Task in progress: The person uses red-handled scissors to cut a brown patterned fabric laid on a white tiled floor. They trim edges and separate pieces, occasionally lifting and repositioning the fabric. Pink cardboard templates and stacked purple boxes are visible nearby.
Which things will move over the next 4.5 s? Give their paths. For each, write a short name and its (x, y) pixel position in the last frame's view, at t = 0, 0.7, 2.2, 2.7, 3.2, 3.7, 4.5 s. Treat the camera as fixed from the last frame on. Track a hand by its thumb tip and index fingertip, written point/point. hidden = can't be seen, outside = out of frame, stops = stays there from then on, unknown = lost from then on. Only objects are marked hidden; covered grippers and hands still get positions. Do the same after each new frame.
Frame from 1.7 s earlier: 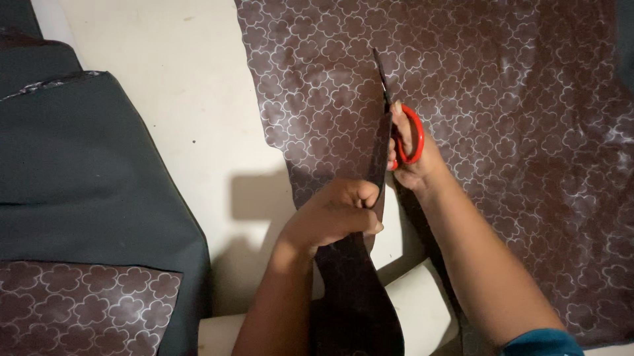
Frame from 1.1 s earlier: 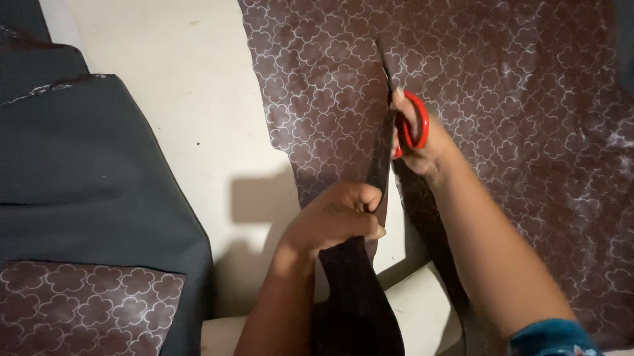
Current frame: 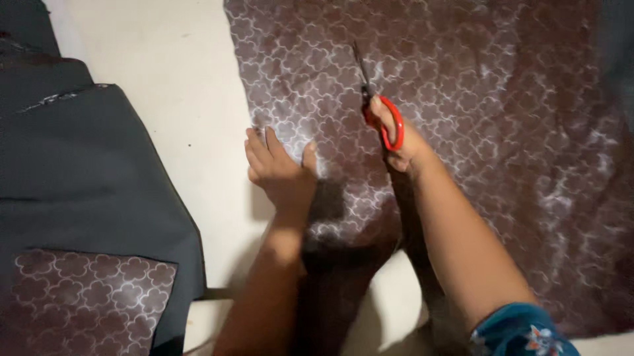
red-handled scissors: (373, 102) (585, 277) outside (432, 168) (375, 227) (376, 218) (376, 235)
large brown patterned fabric: (416, 124) (421, 141) (555, 304) (442, 142) (412, 171) (405, 161) (422, 176)
left hand: (313, 146)/(270, 130) (337, 283)/(303, 221) outside (335, 212)/(313, 167) (298, 223)/(258, 198) (281, 227)/(230, 224) (262, 264)/(236, 225)
right hand: (372, 109)/(365, 121) (564, 275)/(582, 297) outside (433, 194)/(453, 170) (383, 234)/(375, 248) (371, 228)/(374, 236) (379, 232)/(377, 254)

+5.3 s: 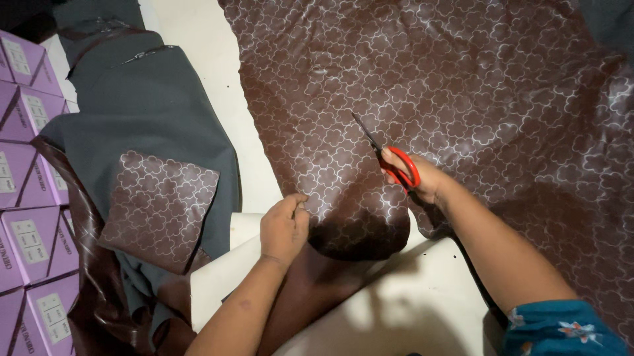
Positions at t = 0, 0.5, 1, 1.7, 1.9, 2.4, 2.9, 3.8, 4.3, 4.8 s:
red-handled scissors: (383, 152) (381, 152) (376, 146) (368, 135) (373, 136) (376, 139) (371, 140) (362, 125) (357, 137) (362, 142)
large brown patterned fabric: (431, 124) (429, 127) (428, 126) (428, 125) (428, 126) (426, 124) (425, 126) (423, 124) (418, 113) (411, 108)
left hand: (301, 206)/(304, 198) (298, 205)/(302, 197) (296, 205)/(300, 199) (295, 205)/(298, 201) (295, 206)/(298, 201) (294, 205)/(298, 201) (293, 206)/(297, 202) (291, 208)/(295, 205) (293, 154)/(278, 124) (298, 165)/(285, 137)
right hand: (386, 151)/(383, 171) (381, 156)/(381, 176) (375, 147)/(384, 173) (369, 137)/(372, 141) (373, 132)/(367, 149) (379, 129)/(380, 155) (364, 138)/(375, 170) (358, 127)/(363, 149) (352, 137)/(360, 160) (360, 151)/(355, 155)

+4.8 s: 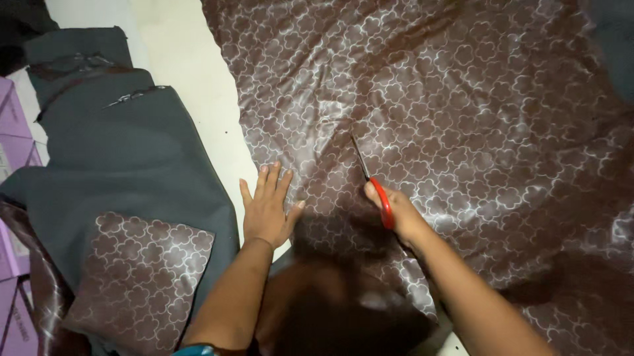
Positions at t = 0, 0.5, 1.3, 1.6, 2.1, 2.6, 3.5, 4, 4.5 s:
red-handled scissors: (371, 180) (374, 186) (373, 170) (378, 167) (372, 163) (370, 164) (360, 161) (356, 161) (350, 163)
large brown patterned fabric: (426, 148) (421, 151) (417, 149) (417, 147) (415, 147) (414, 148) (414, 147) (414, 151) (414, 153)
right hand: (370, 191)/(362, 192) (374, 196)/(369, 207) (379, 172)/(374, 192) (390, 163)/(379, 188) (378, 163)/(375, 185) (377, 164)/(370, 185) (370, 158)/(350, 180) (348, 162)/(354, 186) (350, 167)/(338, 183)

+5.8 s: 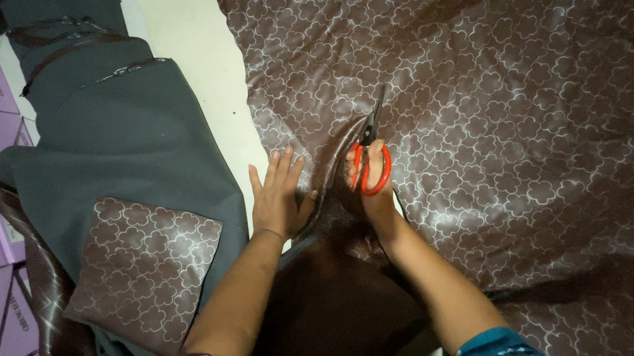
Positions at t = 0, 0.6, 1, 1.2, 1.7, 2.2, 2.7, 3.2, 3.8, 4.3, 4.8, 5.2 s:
red-handled scissors: (371, 141) (371, 136) (372, 137) (375, 138) (383, 136) (394, 133) (402, 127) (394, 135) (386, 119) (397, 114) (395, 121) (398, 124)
large brown patterned fabric: (436, 140) (439, 140) (438, 141) (437, 143) (437, 142) (440, 134) (434, 119) (437, 128) (435, 122) (423, 101) stops
left hand: (313, 195)/(300, 156) (315, 194)/(302, 155) (314, 195)/(301, 156) (312, 198)/(300, 157) (313, 198)/(299, 158) (313, 198)/(300, 157) (313, 199)/(299, 159) (312, 200)/(298, 158) (312, 200)/(299, 157) (311, 202)/(298, 162) (288, 150)/(275, 112) (286, 152)/(273, 114)
right hand: (379, 143)/(362, 154) (379, 134)/(352, 151) (378, 138)/(369, 146) (385, 134)/(366, 153) (398, 132)/(376, 157) (410, 128)/(390, 158) (414, 123)/(406, 151) (405, 131)/(394, 158) (395, 111)/(383, 142) (405, 106)/(403, 136) (401, 118)/(395, 145) (404, 121)/(403, 147)

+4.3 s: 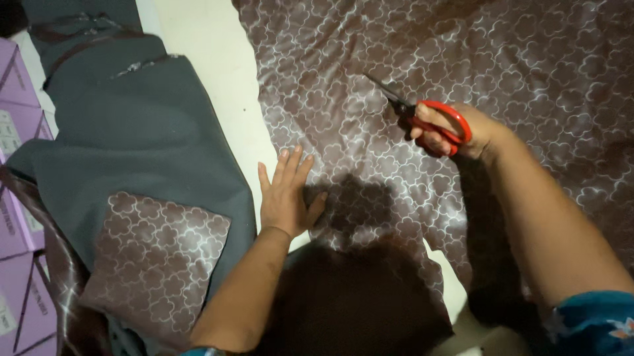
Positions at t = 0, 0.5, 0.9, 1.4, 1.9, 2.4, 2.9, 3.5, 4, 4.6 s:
red-handled scissors: (412, 112) (410, 119) (413, 122) (399, 130) (391, 128) (396, 126) (406, 121) (389, 124) (379, 133) (433, 187)
large brown patterned fabric: (441, 99) (447, 104) (442, 103) (445, 115) (444, 116) (445, 115) (444, 109) (448, 115) (450, 119) (467, 75)
left hand: (322, 200)/(310, 159) (300, 147)/(288, 108) (298, 149)/(285, 110) (299, 148)/(286, 109) (300, 147)/(287, 108) (301, 148)/(288, 109) (301, 148)/(288, 108) (299, 148)/(286, 107) (297, 145)/(285, 106) (318, 168)/(273, 157)
right hand: (422, 104)/(418, 134) (417, 116)/(409, 143) (420, 119)/(417, 145) (403, 132)/(393, 154) (401, 126)/(385, 152) (403, 126)/(392, 150) (415, 119)/(408, 146) (391, 124)/(383, 150) (376, 130)/(364, 152) (419, 198)/(430, 209)

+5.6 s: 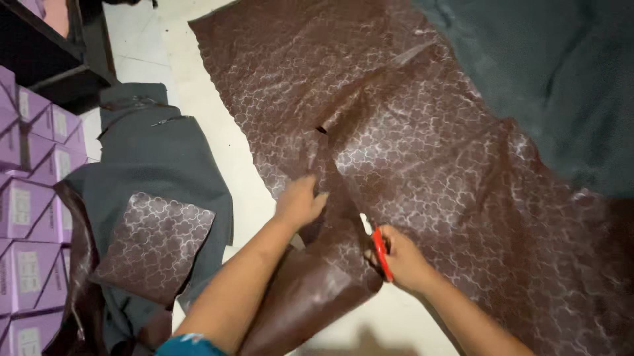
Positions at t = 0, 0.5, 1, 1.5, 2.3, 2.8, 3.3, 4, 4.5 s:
red-handled scissors: (378, 242) (382, 216) (363, 164) (359, 207) (340, 166) (340, 167) (339, 167) (342, 171) (336, 159)
large brown patterned fabric: (396, 168) (388, 160) (371, 142) (366, 147) (363, 145) (361, 147) (361, 149) (362, 151) (359, 144)
left hand: (326, 195)/(314, 184) (330, 192)/(326, 184) (323, 185)/(321, 186) (324, 185)/(319, 171) (322, 178)/(330, 171) (327, 179)/(333, 184) (325, 185)/(335, 184) (326, 178)/(329, 180) (320, 178)/(328, 179)
right hand: (370, 256)/(373, 249) (374, 239)/(381, 229) (361, 182)/(375, 172) (357, 213)/(360, 217) (343, 163)/(336, 183) (347, 165)/(337, 180) (348, 164)/(335, 185) (351, 168)/(340, 190) (344, 154)/(332, 176)

